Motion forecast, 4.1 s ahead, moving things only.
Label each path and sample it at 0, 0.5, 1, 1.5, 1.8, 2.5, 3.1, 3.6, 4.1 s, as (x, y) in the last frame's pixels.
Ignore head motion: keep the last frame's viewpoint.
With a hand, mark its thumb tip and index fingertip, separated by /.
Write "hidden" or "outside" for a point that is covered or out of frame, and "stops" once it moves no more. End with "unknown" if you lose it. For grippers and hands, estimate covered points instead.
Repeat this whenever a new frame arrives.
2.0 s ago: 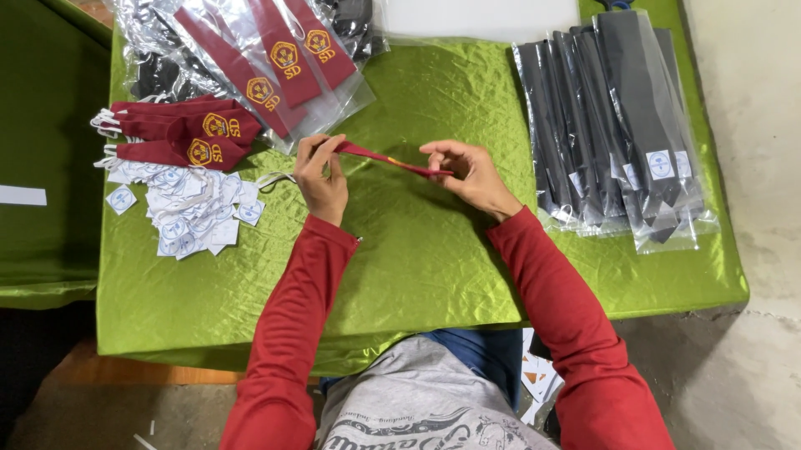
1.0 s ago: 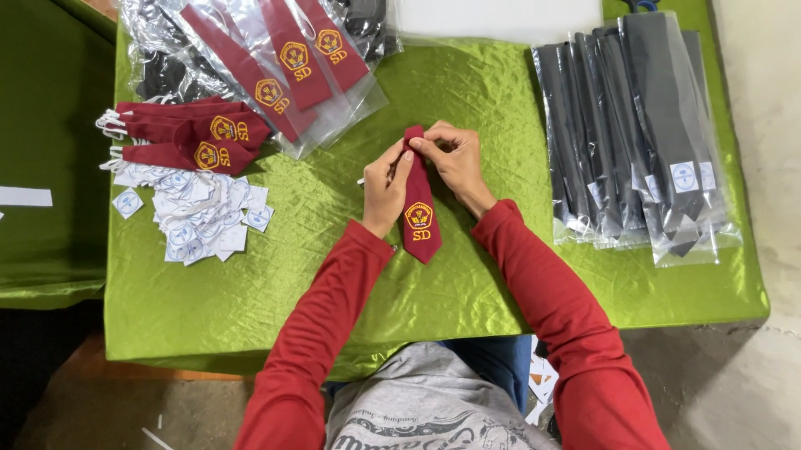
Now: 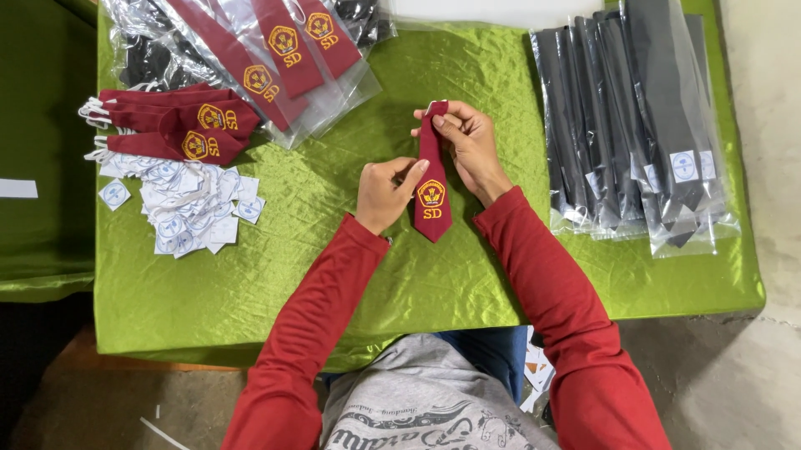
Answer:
red tie with yellow SD emblem: (432, 172) (437, 175) (434, 181) (427, 187) stops
left hand: (428, 170)/(423, 180) (434, 190)/(426, 197) (432, 201)/(426, 190) (420, 203)/(415, 195) (420, 189)/(407, 194) (414, 149)/(403, 136) (404, 221)/(415, 198) (414, 211)/(410, 185) (417, 200)/(417, 173)
right hand: (433, 118)/(429, 107) (428, 118)/(427, 110) (427, 121)/(428, 117) (426, 130)/(430, 127) (426, 130)/(436, 134) (434, 134)/(439, 147) (443, 208)/(441, 205) (439, 212)/(438, 211) (436, 216)/(436, 211)

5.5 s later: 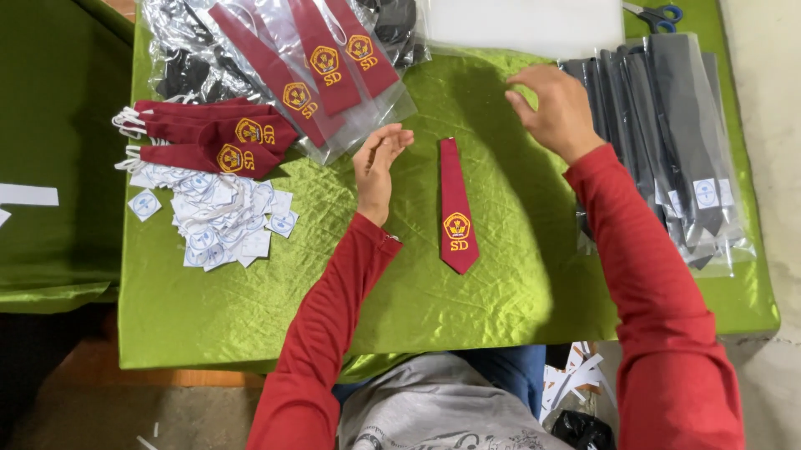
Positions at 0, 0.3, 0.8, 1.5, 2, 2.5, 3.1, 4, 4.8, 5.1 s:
clear plastic sleeve: hidden hidden (468, 23) (432, 89) (426, 97) stops
left hand: (392, 138)/(402, 127) (394, 141)/(404, 133) (394, 142)/(404, 133) (422, 140)/(414, 119) (423, 137)/(412, 117) (426, 140)/(414, 121) (429, 151)/(404, 114) (421, 163)/(406, 127) (425, 173)/(408, 139) (429, 175)/(417, 157)
right hand: (508, 98)/(509, 86) (491, 66)/(495, 55) (518, 0)/(508, 10) (470, 26)/(476, 9) (446, 152)/(458, 131) (449, 147)/(457, 141) (456, 138)/(459, 141) (450, 143)/(459, 146) (448, 152)/(454, 152) (450, 154)/(456, 155)

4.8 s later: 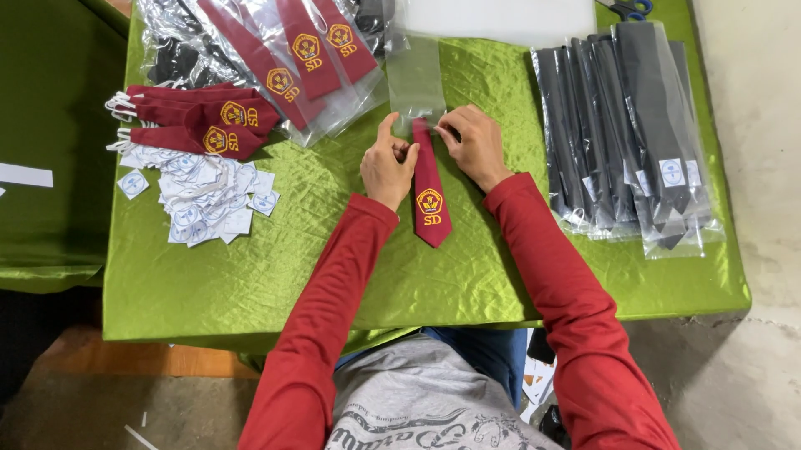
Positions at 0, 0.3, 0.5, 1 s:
clear plastic sleeve: (416, 75) (415, 78) (417, 85) (418, 107)
left hand: (415, 149)/(397, 116) (418, 150)/(406, 131) (444, 225)/(428, 195) (436, 241)/(421, 199)
right hand: (435, 128)/(441, 128) (437, 130)/(442, 130) (439, 135)/(444, 135) (448, 177)/(451, 178)

